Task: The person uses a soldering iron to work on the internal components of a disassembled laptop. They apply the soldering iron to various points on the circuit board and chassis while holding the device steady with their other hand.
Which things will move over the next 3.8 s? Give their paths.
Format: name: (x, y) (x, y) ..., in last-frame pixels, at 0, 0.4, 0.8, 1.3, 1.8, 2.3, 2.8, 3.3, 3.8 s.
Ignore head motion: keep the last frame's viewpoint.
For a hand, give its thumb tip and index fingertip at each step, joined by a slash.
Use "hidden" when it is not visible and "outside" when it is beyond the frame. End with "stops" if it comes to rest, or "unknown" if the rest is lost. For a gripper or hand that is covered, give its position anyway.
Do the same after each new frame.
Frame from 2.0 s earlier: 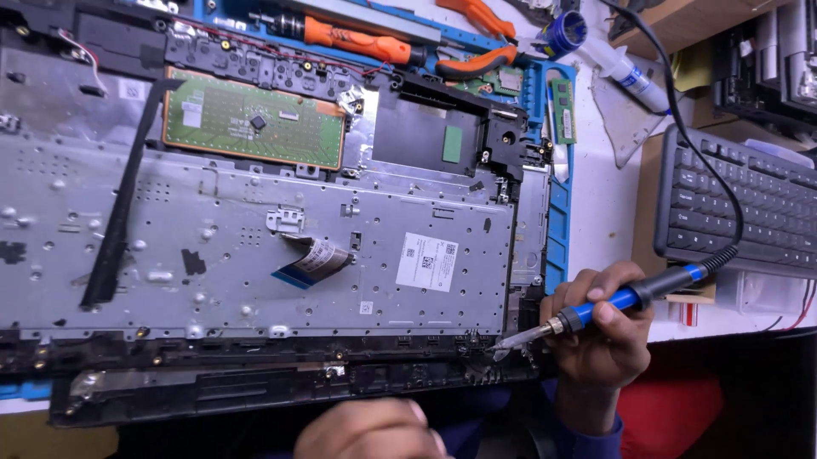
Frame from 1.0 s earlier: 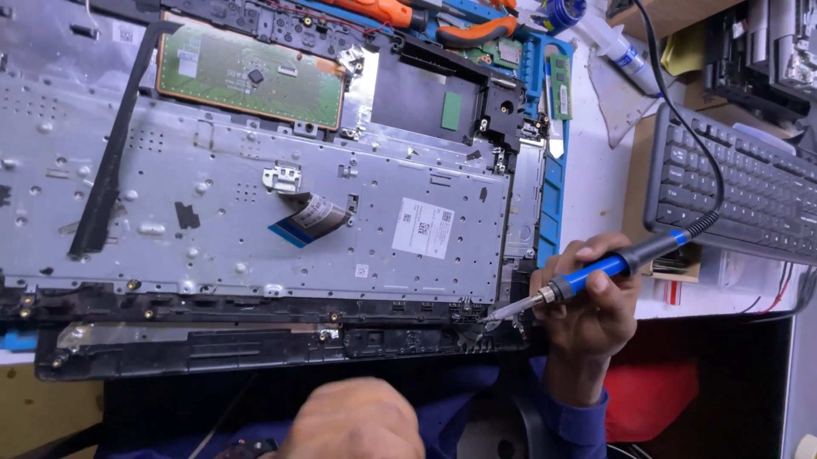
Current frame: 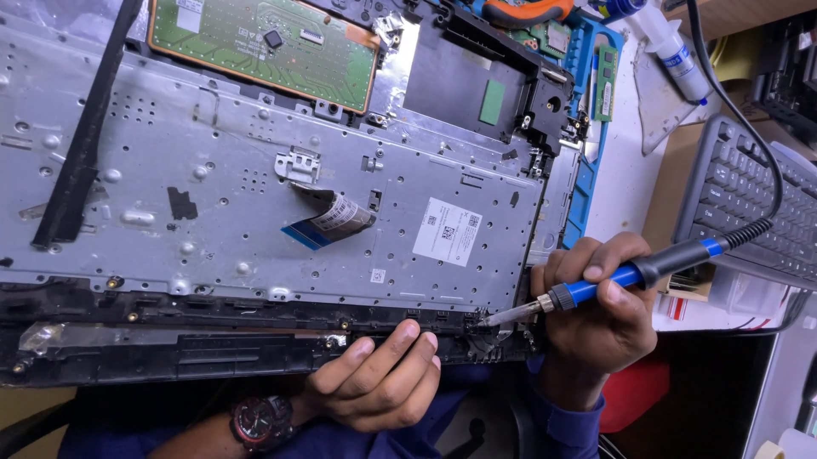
blue and black soldering iron: (615, 279) (615, 283) (613, 287) (615, 285) (618, 284) (619, 283) (615, 282) (634, 269) (624, 293)
right hand: (604, 286)/(594, 277) (605, 288)/(598, 279) (600, 288)/(596, 283) (600, 287)/(596, 283) (605, 286)/(600, 281) (607, 285)/(603, 280) (601, 283)/(597, 279) (631, 281)/(620, 261) (617, 299)/(600, 291)

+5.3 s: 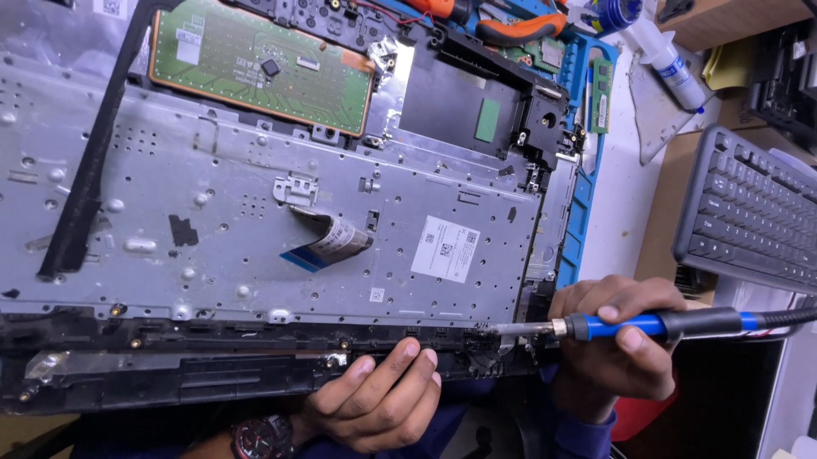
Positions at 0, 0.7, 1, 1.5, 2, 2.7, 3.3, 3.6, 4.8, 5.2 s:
blue and black soldering iron: (628, 326) (618, 316) (619, 333) (630, 333) (618, 336) (632, 331) (615, 311) stops
right hand: (626, 338)/(609, 321) (609, 321)/(593, 310) (612, 346)/(591, 333) (624, 344)/(604, 331) (612, 350)/(590, 336) (620, 345)/(612, 332) (609, 306)/(600, 308) stops

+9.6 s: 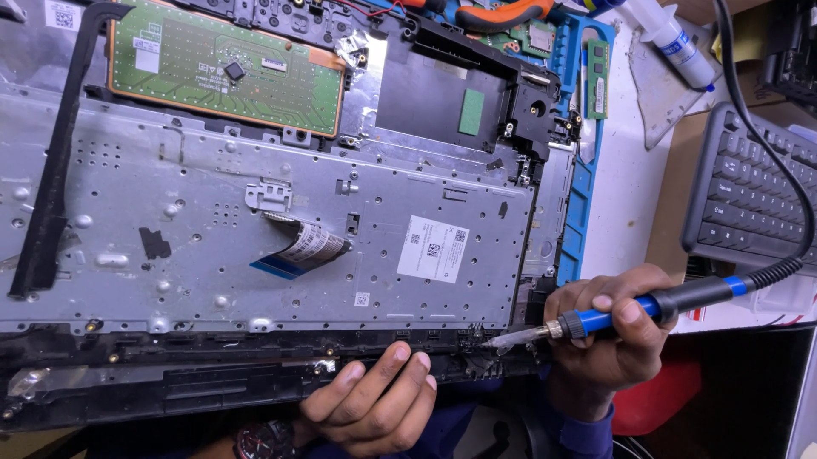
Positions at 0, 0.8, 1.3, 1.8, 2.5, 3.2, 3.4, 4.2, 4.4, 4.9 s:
blue and black soldering iron: (625, 312) (622, 314) (636, 317) (628, 284) (604, 336) (590, 335) (585, 329) (576, 335) (575, 334) (582, 333)
left hand: (430, 393)/(431, 380) (428, 391)/(428, 381) (422, 399)/(425, 389) (416, 392)/(424, 385) (406, 401)/(416, 391) stops
right hand: (618, 305)/(606, 307) (614, 307)/(602, 309) (644, 315)/(628, 309) (610, 288)/(601, 292) (554, 353)/(554, 332) (536, 344)/(541, 331) (532, 339)/(537, 326) (518, 335)/(531, 329) (517, 336)/(530, 327) (525, 331)/(540, 325)

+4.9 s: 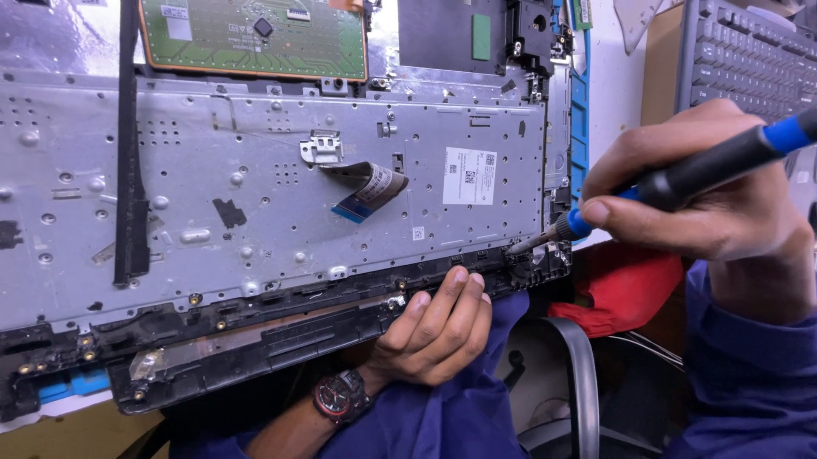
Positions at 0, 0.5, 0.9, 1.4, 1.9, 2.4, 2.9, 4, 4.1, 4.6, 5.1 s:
blue and black soldering iron: (634, 199) (635, 205) (685, 185) (637, 198) (633, 210) (638, 213) (636, 210) (635, 219) (639, 218) (635, 214) (665, 192)
right hand: (585, 210)/(593, 206) (585, 216)/(592, 214) (685, 177)/(658, 163) (624, 210)/(616, 199) (619, 223)/(611, 212) (625, 225)/(619, 216) (623, 222)/(614, 212) (617, 232)/(611, 222) (622, 231)/(616, 222) (619, 226)/(614, 214) (669, 189)/(658, 179)

